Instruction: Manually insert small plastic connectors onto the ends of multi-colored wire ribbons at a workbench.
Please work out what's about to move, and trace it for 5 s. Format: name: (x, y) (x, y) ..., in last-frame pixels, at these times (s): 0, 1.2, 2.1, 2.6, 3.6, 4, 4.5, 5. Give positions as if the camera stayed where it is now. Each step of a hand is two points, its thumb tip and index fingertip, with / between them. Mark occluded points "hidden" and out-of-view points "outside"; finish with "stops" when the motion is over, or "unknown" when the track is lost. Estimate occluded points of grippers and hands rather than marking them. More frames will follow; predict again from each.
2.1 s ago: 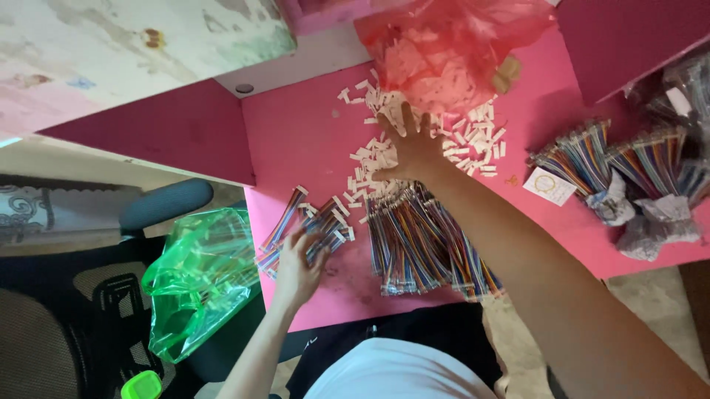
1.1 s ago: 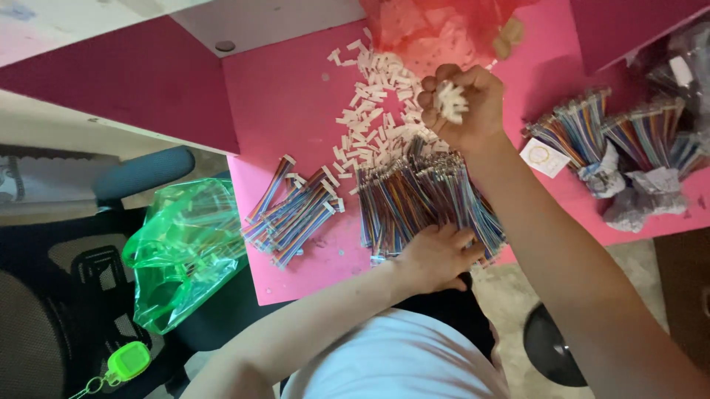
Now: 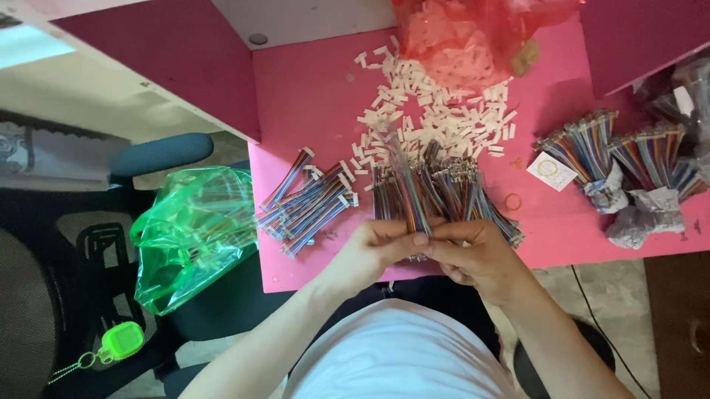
handful of white plastic connectors: hidden (454, 236) (447, 244) (441, 235) (450, 260) (456, 264) (461, 264) (452, 242)
multi-colored wire ribbon: (406, 188) (383, 254) (377, 253) (365, 264) (353, 277) (351, 272) stops
small white plastic connector: hidden hidden hidden (421, 216) (418, 241) (417, 245) stops
left hand: (420, 243)/(435, 230) (411, 223)/(422, 230) (405, 221)/(417, 227) (395, 234)/(407, 239) (398, 258)/(403, 269) (397, 254)/(400, 267) (402, 255)/(402, 265) (403, 255)/(403, 261)
right hand: (426, 245)/(428, 256) (425, 199)/(417, 206) (436, 190)/(407, 213) (436, 213)/(414, 204) (429, 236)/(417, 238) (431, 244)/(412, 242) (429, 241)/(414, 239) (421, 246)/(415, 245)

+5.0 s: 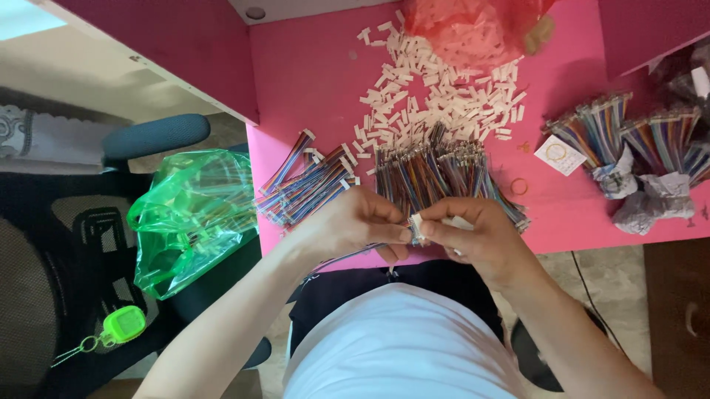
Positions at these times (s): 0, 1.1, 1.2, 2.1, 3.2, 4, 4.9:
handful of white plastic connectors: (457, 225) (443, 232) (444, 230) (446, 246) (461, 242) (465, 241) (522, 199)
multi-colored wire ribbon: (355, 253) (351, 256) (353, 253) (390, 220) (365, 223) (387, 225) (309, 184)
small white plastic connector: (416, 226) (406, 231) (407, 229) (412, 217) (423, 212) (424, 219) hidden
left hand: (407, 238)/(407, 245) (397, 241)/(391, 253) (398, 239)/(395, 251) (403, 230)/(388, 246) (409, 237)/(406, 227) (407, 224)/(406, 215) (347, 197)/(346, 187)
right hand: (425, 230)/(419, 228) (410, 236)/(407, 230) (411, 234)/(407, 230) (421, 220)/(413, 218) (434, 213)/(425, 211) (435, 220)/(425, 218) (529, 157)/(502, 174)

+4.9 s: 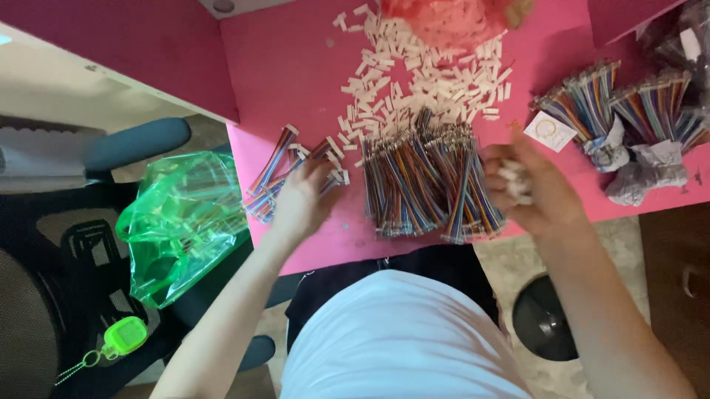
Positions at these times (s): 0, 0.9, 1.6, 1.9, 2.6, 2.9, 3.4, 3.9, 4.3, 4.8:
handful of white plastic connectors: (515, 182) (522, 235) (476, 233) (458, 244) (483, 217) (476, 217) (472, 225) (460, 227) (465, 222) (465, 230)
multi-colored wire ribbon: hidden hidden (438, 170) (419, 187) (406, 241) (405, 240) (401, 241) (390, 248) (392, 223) (390, 240)
left hand: (337, 191)/(336, 181) (452, 238)/(464, 207) (444, 221)/(457, 214) (427, 172)/(435, 174) (440, 206)/(449, 209) (436, 209)/(447, 210) (433, 212)/(445, 211) (428, 216)/(438, 219) (419, 191)/(430, 195) (425, 208)/(435, 214)
right hand: (519, 138)/(493, 157) (502, 206)/(490, 224) (446, 234)/(439, 241) (428, 251)/(426, 256) (458, 175)/(458, 197) (448, 173)/(445, 190) (453, 174)/(465, 205) (432, 187)/(417, 189) (456, 165)/(452, 204) (442, 183)/(429, 196)

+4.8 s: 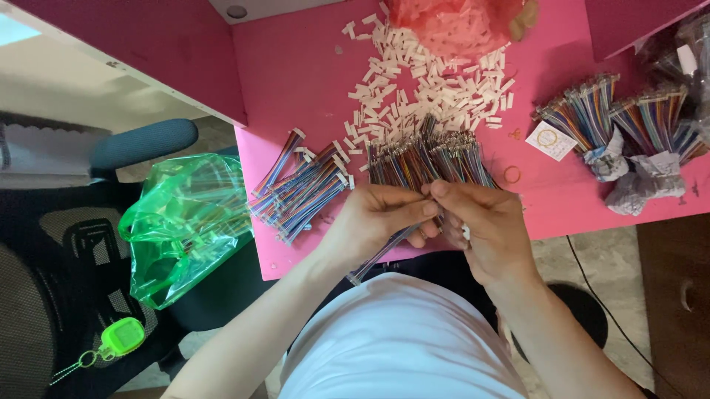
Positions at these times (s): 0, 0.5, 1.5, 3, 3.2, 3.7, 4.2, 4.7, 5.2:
handful of white plastic connectors: (466, 232) (460, 230) (455, 240) (480, 206) (477, 212) (468, 220) (469, 211) (500, 184) (466, 236)
multi-colored wire ribbon: (393, 241) (384, 248) (383, 248) (385, 244) (381, 246) (373, 249) (399, 215) (301, 185) hidden
small white plastic connector: hidden hidden hidden (440, 215) (438, 222) (427, 220) (431, 207) hidden hidden
left hand: (427, 209)/(437, 215) (419, 227)/(428, 231) (416, 225)/(427, 226) (432, 227)/(427, 237) (427, 232)/(421, 243) (424, 230)/(422, 242) (425, 216)/(414, 233) (341, 186)/(327, 165) (425, 233)/(436, 213)
right hand: (444, 185)/(431, 198) (449, 191)/(427, 176) (438, 209)/(412, 209) (452, 214)/(435, 209) (451, 219)/(437, 214) (432, 222)/(425, 218) (438, 211)/(429, 204) (490, 141)/(478, 159) (439, 206)/(434, 236)

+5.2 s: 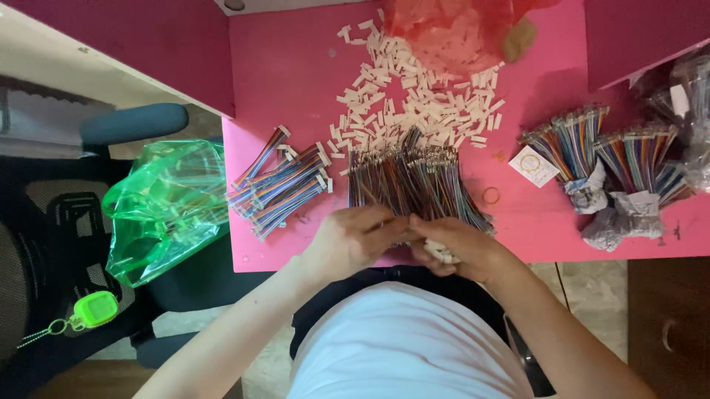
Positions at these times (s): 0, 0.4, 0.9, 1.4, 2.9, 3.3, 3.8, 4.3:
handful of white plastic connectors: (439, 252) (446, 246) (455, 238) (466, 227) (449, 222) (451, 234) (456, 248) (457, 239)
multi-colored wire ribbon: (385, 213) (390, 184) (388, 197) (386, 251) (371, 241) (369, 255) (364, 256) (370, 252)
left hand: (395, 244)/(406, 226) (405, 227)/(417, 229) (373, 153)/(389, 149) (419, 219)/(425, 228) (402, 205)/(412, 213) (403, 232)/(413, 237) (406, 237)/(413, 245) (407, 228)/(418, 231)
right hand: (416, 218)/(408, 248) (414, 230)/(429, 253) (406, 255)/(411, 272) (447, 181)/(453, 218) (456, 188)/(420, 178) (434, 205)/(427, 200) (428, 226)/(411, 220) (436, 207)/(433, 201)

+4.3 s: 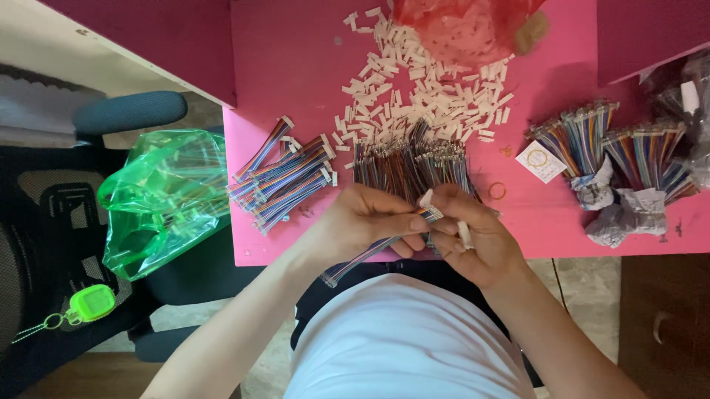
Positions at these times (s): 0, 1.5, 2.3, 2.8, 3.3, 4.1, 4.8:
handful of white plastic connectors: (464, 234) (475, 244) (465, 222) (460, 224) (454, 224) (459, 213) (452, 214)
multi-colored wire ribbon: (377, 246) (361, 247) (358, 248) (359, 263) (357, 250) (374, 225) (377, 224)
small white plastic connector: (426, 199) (426, 228) (425, 234) (421, 224) (417, 230) (422, 214) (416, 214)
left hand: (418, 222)/(427, 225) (410, 241)/(406, 251) (409, 241)/(408, 251) (413, 241)/(411, 250) (407, 239)/(403, 248) (413, 222)/(412, 239) (408, 232)/(399, 243)
right hand: (444, 201)/(440, 195) (440, 227)/(420, 216) (434, 235)/(421, 224) (423, 228)/(419, 220) (418, 232)/(412, 226) (428, 218)/(421, 210) (421, 218)/(414, 212)

